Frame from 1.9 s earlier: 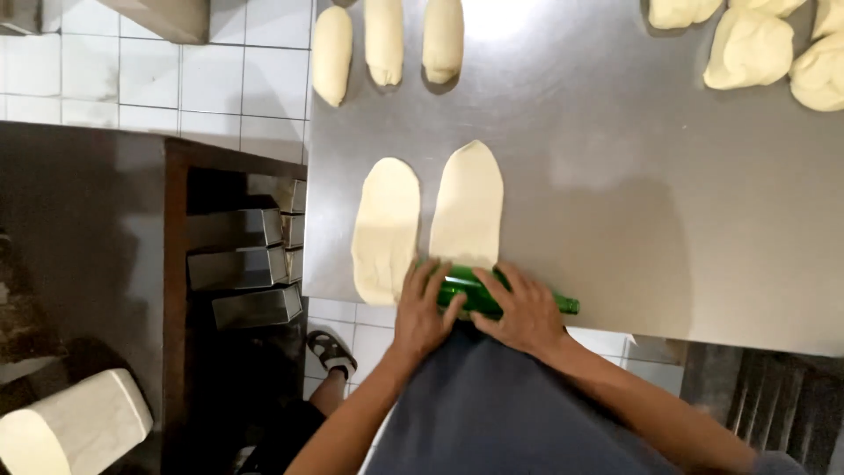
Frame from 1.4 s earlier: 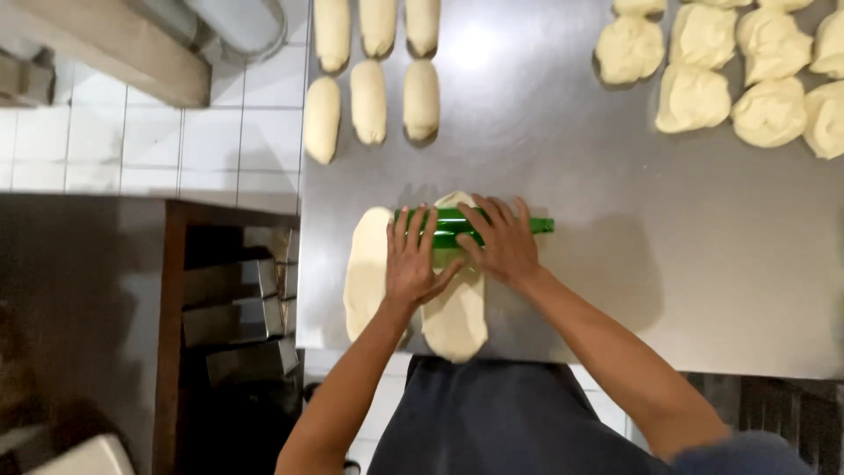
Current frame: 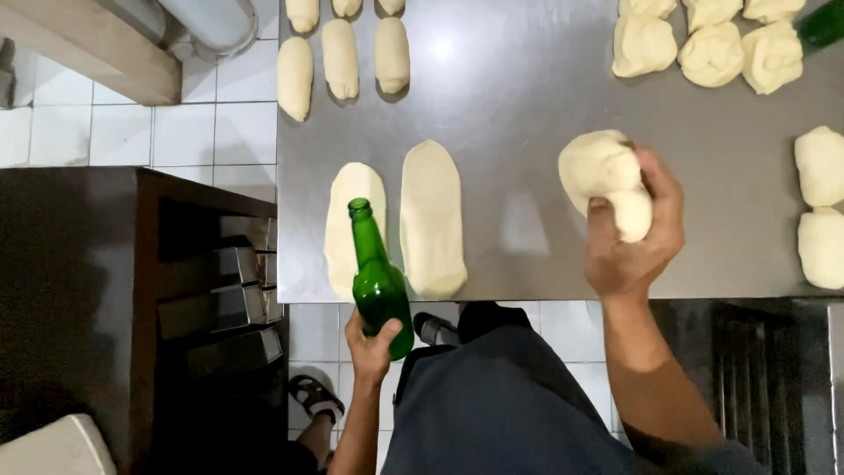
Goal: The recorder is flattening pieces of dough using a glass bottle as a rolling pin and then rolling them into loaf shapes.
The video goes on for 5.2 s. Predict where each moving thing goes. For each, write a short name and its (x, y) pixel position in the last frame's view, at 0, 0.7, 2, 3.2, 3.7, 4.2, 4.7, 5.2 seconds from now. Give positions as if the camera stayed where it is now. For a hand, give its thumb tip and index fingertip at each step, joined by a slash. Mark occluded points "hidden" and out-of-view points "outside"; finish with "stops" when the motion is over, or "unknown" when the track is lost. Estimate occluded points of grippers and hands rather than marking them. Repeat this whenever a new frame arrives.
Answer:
green glass bottle: (377, 284) (543, 214) (536, 240) (532, 58) (472, 142) (460, 220) (491, 311) (675, 229)
wide tapered dough piece: (605, 182) (515, 216) (510, 200) (523, 194) stops
pale dough piece: hidden hidden hidden outside outside (686, 69) (760, 200) (638, 217)
left hand: (397, 314)/(386, 295) (524, 230)/(526, 189) (516, 251)/(497, 220) (533, 97)/(500, 81) (473, 208)/(465, 195) (477, 278)/(456, 260) (521, 354)/(498, 328) (641, 266)/(624, 210)
right hand: (595, 196)/(645, 145) (540, 204)/(536, 191) (524, 263)/(526, 225) outside unknown

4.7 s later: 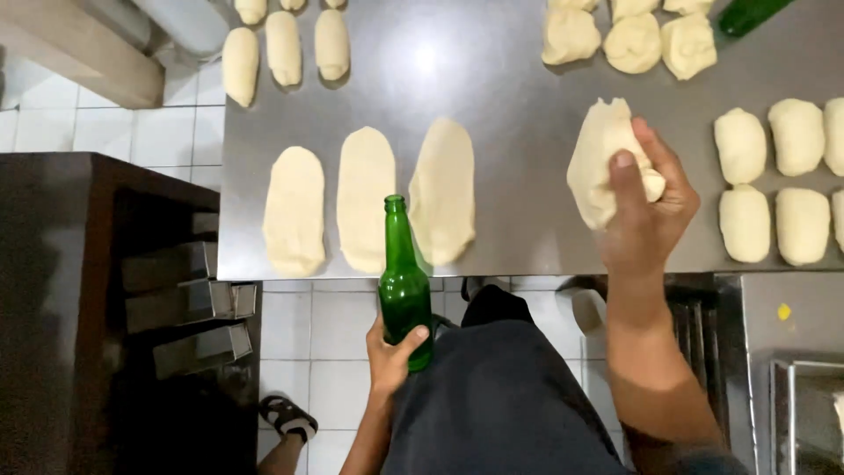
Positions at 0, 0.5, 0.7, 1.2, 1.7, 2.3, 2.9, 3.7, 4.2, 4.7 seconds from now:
green glass bottle: (404, 288) (573, 202) (561, 200) (559, 141) (562, 104) (562, 259) (569, 96) (680, 128) (744, 144) (743, 151)
pale dough piece: (608, 164) (536, 195) (532, 193) (534, 186) (527, 197) (522, 208) (524, 195) stops
left hand: (428, 329)/(412, 306) (541, 242)/(523, 189) (537, 221)/(535, 183) (534, 159)/(522, 138) (537, 75)/(512, 87) (530, 280)/(531, 245) (549, 116)/(537, 85) (604, 191)/(603, 130) (534, 279)/(530, 234) (519, 260)/(519, 232)
right hand: (614, 160)/(624, 132) (594, 213)/(616, 189) (548, 205)/(548, 188) (552, 146)/(551, 140) (549, 88)/(548, 98) (545, 289)/(545, 242) (561, 78)/(562, 89) (619, 153)/(652, 137) (681, 162)/(757, 160) (529, 258)/(529, 231)

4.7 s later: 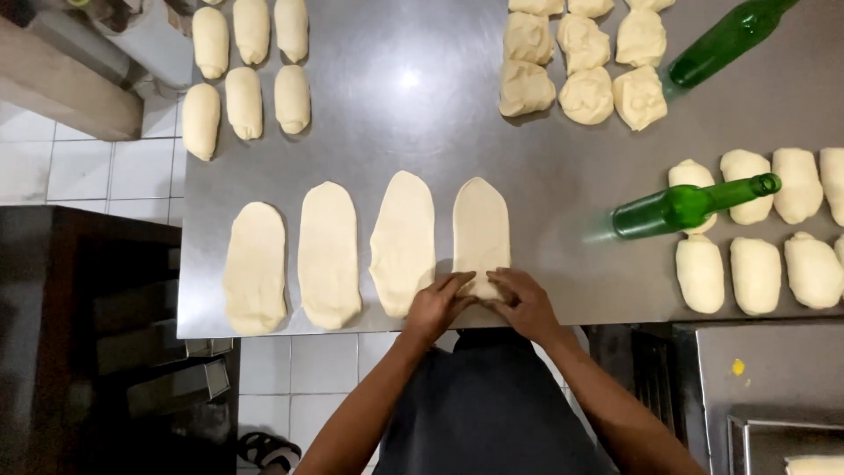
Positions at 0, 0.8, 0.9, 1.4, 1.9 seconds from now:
pale dough piece: (481, 240) (483, 209) (483, 207) (484, 184) (481, 173)
left hand: (477, 311)/(476, 282) (475, 228)/(471, 209) (486, 236)/(478, 213) (463, 186)/(467, 175) (456, 141)/(468, 142)
right hand: (487, 307)/(487, 281) (514, 223)/(506, 210) (500, 233)/(499, 213) (515, 183)/(506, 172) (509, 132)/(490, 132)

